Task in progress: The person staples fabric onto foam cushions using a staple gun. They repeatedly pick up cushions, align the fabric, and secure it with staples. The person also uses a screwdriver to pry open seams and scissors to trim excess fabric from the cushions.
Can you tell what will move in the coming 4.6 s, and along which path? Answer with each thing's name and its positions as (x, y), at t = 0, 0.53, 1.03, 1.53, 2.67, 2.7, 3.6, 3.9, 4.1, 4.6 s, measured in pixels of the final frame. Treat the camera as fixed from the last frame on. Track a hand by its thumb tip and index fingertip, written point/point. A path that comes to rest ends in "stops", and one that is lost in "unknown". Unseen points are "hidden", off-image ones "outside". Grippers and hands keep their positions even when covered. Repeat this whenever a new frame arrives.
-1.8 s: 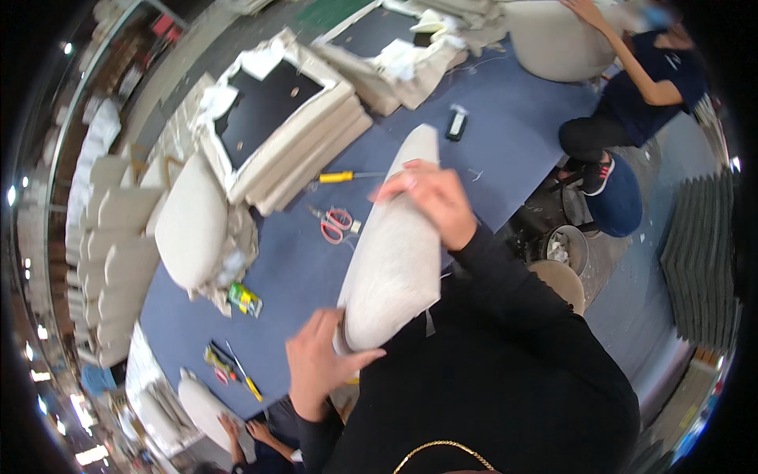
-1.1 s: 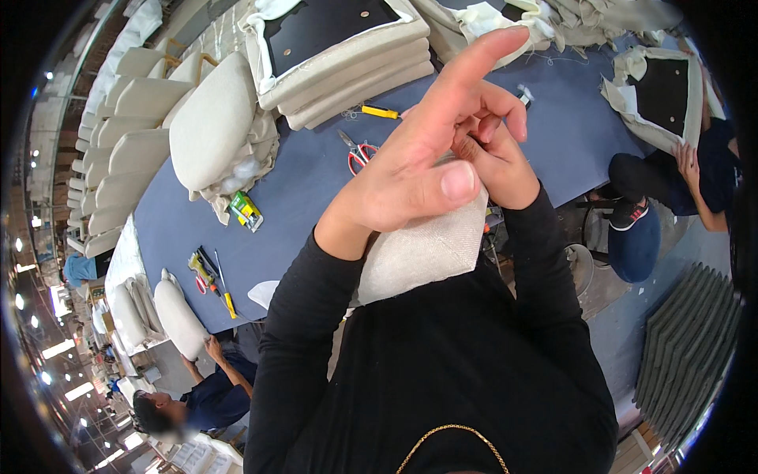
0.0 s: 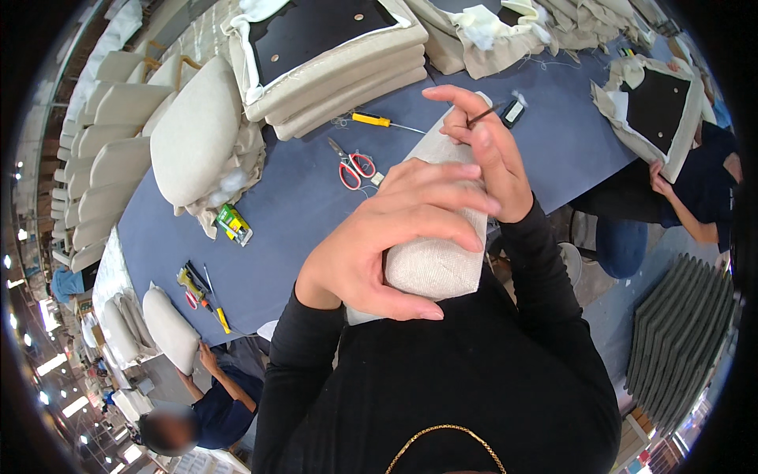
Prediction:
beige upholstered seat cushion: (432, 225) (453, 225) (455, 221) (456, 217) (450, 222) (450, 222) (449, 228) (443, 225) (446, 232) (438, 200)
thin metal upholstery needle: (483, 115) (512, 303) (499, 288) (497, 290) (493, 181) (494, 181) (493, 160) (488, 149) (496, 130) (506, 94)
left hand: (439, 316)/(466, 253) (453, 347)/(485, 299) (440, 339)/(474, 282) (441, 341)/(475, 282) (439, 341)/(445, 312) (438, 341)/(444, 312) (433, 321)/(455, 279) (423, 329)/(463, 283) (453, 327)/(488, 242) (442, 268)/(419, 168)
right hand: (468, 122)/(433, 108) (529, 302)/(520, 269) (521, 309)/(493, 287) (516, 314)/(494, 292) (484, 185)/(473, 168) (484, 184)/(475, 166) (483, 164)/(472, 142) (480, 155)/(469, 133) (494, 143)/(481, 120) (498, 114)/(483, 92)

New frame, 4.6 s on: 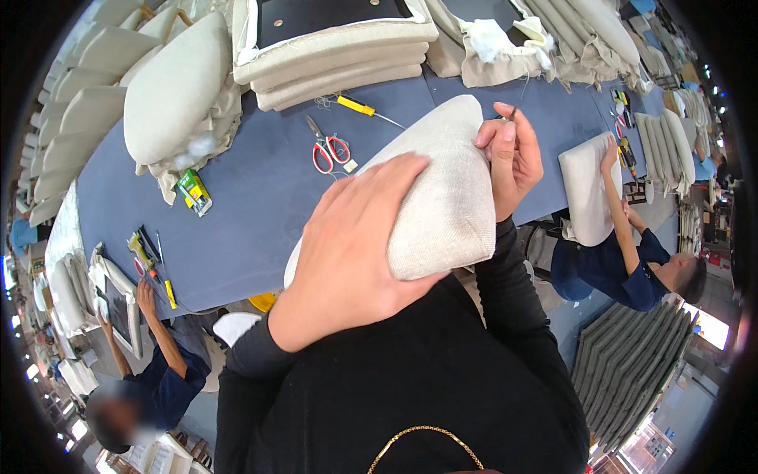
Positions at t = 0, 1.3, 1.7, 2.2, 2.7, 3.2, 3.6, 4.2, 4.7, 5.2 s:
beige upholstered seat cushion: (432, 196) (353, 299) (340, 298) (314, 196) (311, 197) (318, 192) (310, 192) (314, 194) (314, 194) (306, 200)
left hand: (426, 264)/(426, 160) (255, 335)/(245, 318) (236, 316)/(245, 299) (254, 259)/(252, 253) (254, 276)/(257, 255) (270, 151)/(246, 144) (366, 143)/(362, 127) (305, 224)/(300, 201) (305, 226)/(298, 204) (253, 252)/(238, 245)
right hand: (505, 125)/(494, 102) (438, 147)/(440, 137) (423, 207)/(404, 200) (409, 190)/(411, 184) (379, 177)/(412, 149) (408, 208)/(419, 185) (442, 242)/(438, 239) (403, 159)/(395, 155) (401, 179)/(386, 179) (391, 174)/(392, 173)

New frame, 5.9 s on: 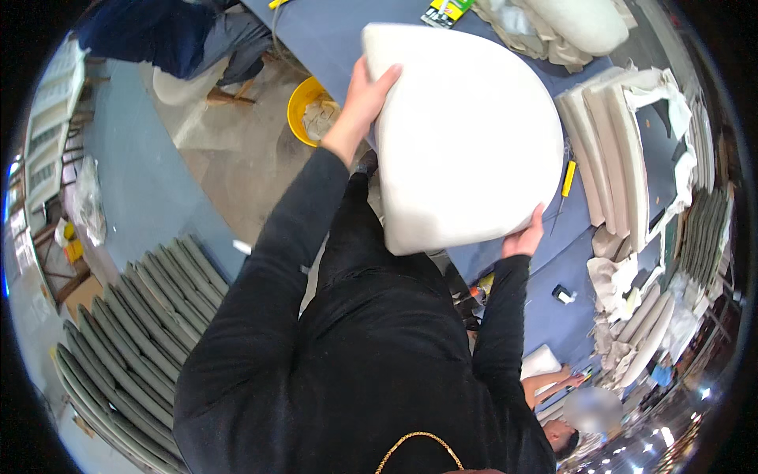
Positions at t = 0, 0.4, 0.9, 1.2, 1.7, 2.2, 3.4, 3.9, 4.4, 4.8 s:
beige upholstered seat cushion: (462, 136) (436, 134) (442, 130) (444, 124) (460, 128) (446, 121) (556, 129) (610, 174) (595, 184) (597, 212)
yellow pneumatic staple gun: (483, 286) (483, 286) (483, 286) (483, 286) (483, 286) (483, 286) (483, 286) (513, 272) (548, 268) (651, 362)
left hand: (399, 68)/(379, 56) (362, 131)/(353, 109) (359, 180)/(345, 156) (372, 158)/(353, 127) (446, 45)/(412, 18) (390, 66)/(368, 70) (646, 35)/(628, 16) (641, 188)/(664, 88) (627, 210)/(670, 117) (626, 228)/(680, 151)
right hand: (537, 204)/(526, 195) (501, 246)/(523, 235) (482, 177)/(532, 165) (487, 178)/(531, 168) (488, 175)/(526, 168) (524, 160)/(531, 170) (449, 242)/(502, 194) (488, 268)/(505, 273) (537, 252)/(542, 248) (606, 352)/(653, 319)

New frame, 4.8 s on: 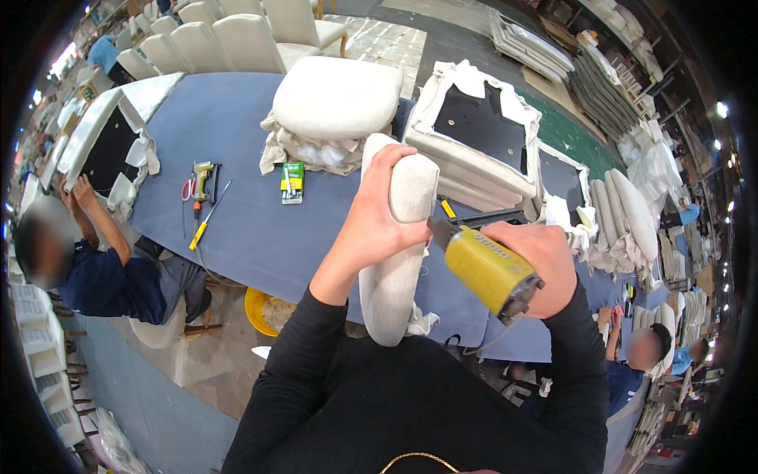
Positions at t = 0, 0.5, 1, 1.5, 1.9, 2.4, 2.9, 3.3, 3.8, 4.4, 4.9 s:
beige upholstered seat cushion: (397, 243) (401, 240) (409, 231) (311, 243) (286, 309) (307, 303) (400, 302) (423, 300) (539, 153) (478, 136) (479, 124)
yellow pneumatic staple gun: (488, 263) (483, 258) (492, 265) (469, 311) (470, 319) stops
left hand: (424, 228)/(411, 153) (431, 240)/(416, 153) (434, 241)/(400, 159) (245, 316)/(232, 276) (190, 359)/(196, 341) (186, 327)/(193, 313) (313, 284)/(320, 259) (328, 255)/(338, 250) (318, 39)/(330, 24) (412, 106)/(399, 114) (432, 295)/(436, 290)
right hand: (480, 290)/(484, 242) (480, 287)/(485, 240) (486, 293)/(487, 255) (450, 322)/(474, 308) (368, 309)/(371, 252) (397, 298)/(401, 262) (511, 307)/(500, 287) (508, 297)/(512, 282) (632, 181)/(637, 142) (531, 152)/(535, 155) (450, 341)/(453, 332)

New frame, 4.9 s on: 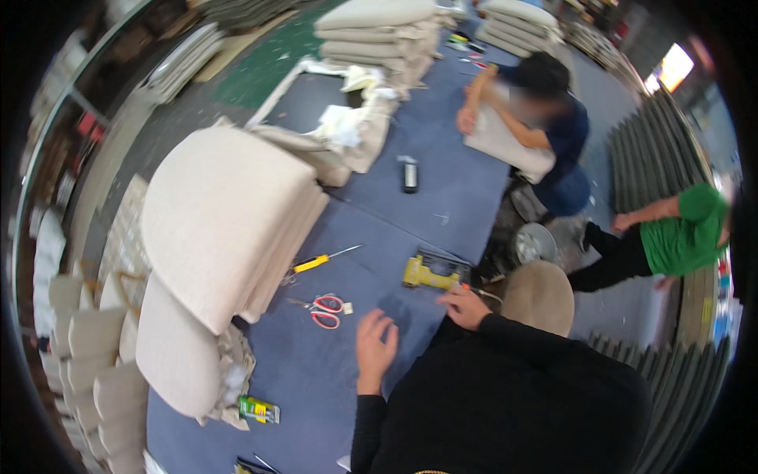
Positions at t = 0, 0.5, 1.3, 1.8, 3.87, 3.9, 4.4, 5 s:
seat cushion with loose fabric and black base: (326, 109) (326, 109) (322, 105) (347, 88) (334, 377) (336, 373) (341, 395) (324, 399)
left hand: (394, 328)/(390, 321) (406, 269)/(399, 259) (307, 136)/(313, 136) (340, 91)/(302, 74) (316, 346)/(276, 343) (314, 340)/(282, 335) (332, 356)/(261, 363) outside
right hand: (449, 308)/(440, 303) (481, 234)/(481, 222) (432, 229)/(466, 198) (428, 221)/(460, 189) (312, 310)/(277, 282) (301, 297)/(269, 276) (327, 327)/(273, 305) (429, 227)/(424, 215)

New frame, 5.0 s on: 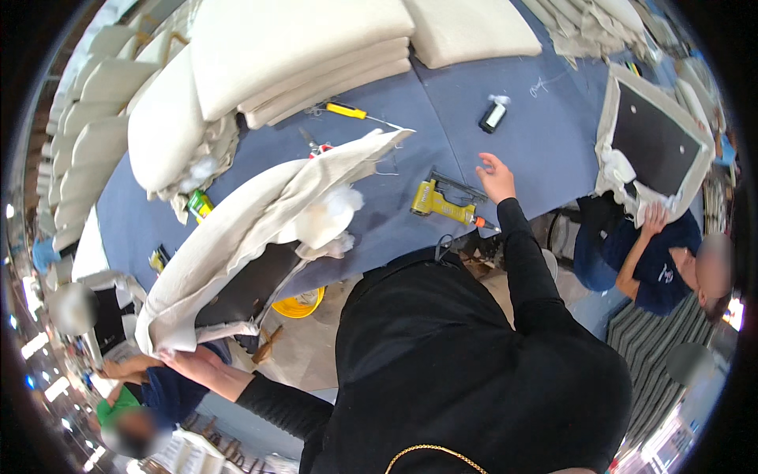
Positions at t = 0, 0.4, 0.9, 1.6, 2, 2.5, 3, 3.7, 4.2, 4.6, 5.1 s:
seat cushion with loose fabric and black base: (255, 243) (268, 239) (316, 262) (258, 275) (252, 258) (275, 209) (247, 224) (211, 251) (207, 250) stops
yellow-handled screwdriver: (360, 115) (360, 115) (405, 137) (92, 310) (146, 206) (271, 298) (215, 301) (182, 311) (169, 324) (183, 307) (182, 310)
left hand: (164, 346)/(151, 332) (148, 307)/(139, 292) (228, 324)/(190, 252) (236, 212)/(155, 168) (160, 218)/(155, 214) (325, 257)/(310, 222) (300, 253)/(278, 231) (253, 263)/(228, 250) (242, 276)/(215, 262) (246, 275)/(237, 251) (244, 276)/(223, 256)
right hand: (476, 168)/(480, 155) (396, 144)/(397, 121) (430, 155)/(434, 166) (339, 265)/(369, 251) (296, 208)/(291, 122) (326, 124)/(317, 79) (268, 142)/(257, 92) (190, 179)/(169, 139) (186, 178)/(169, 136) (189, 188)/(172, 148) (196, 180)/(169, 143)

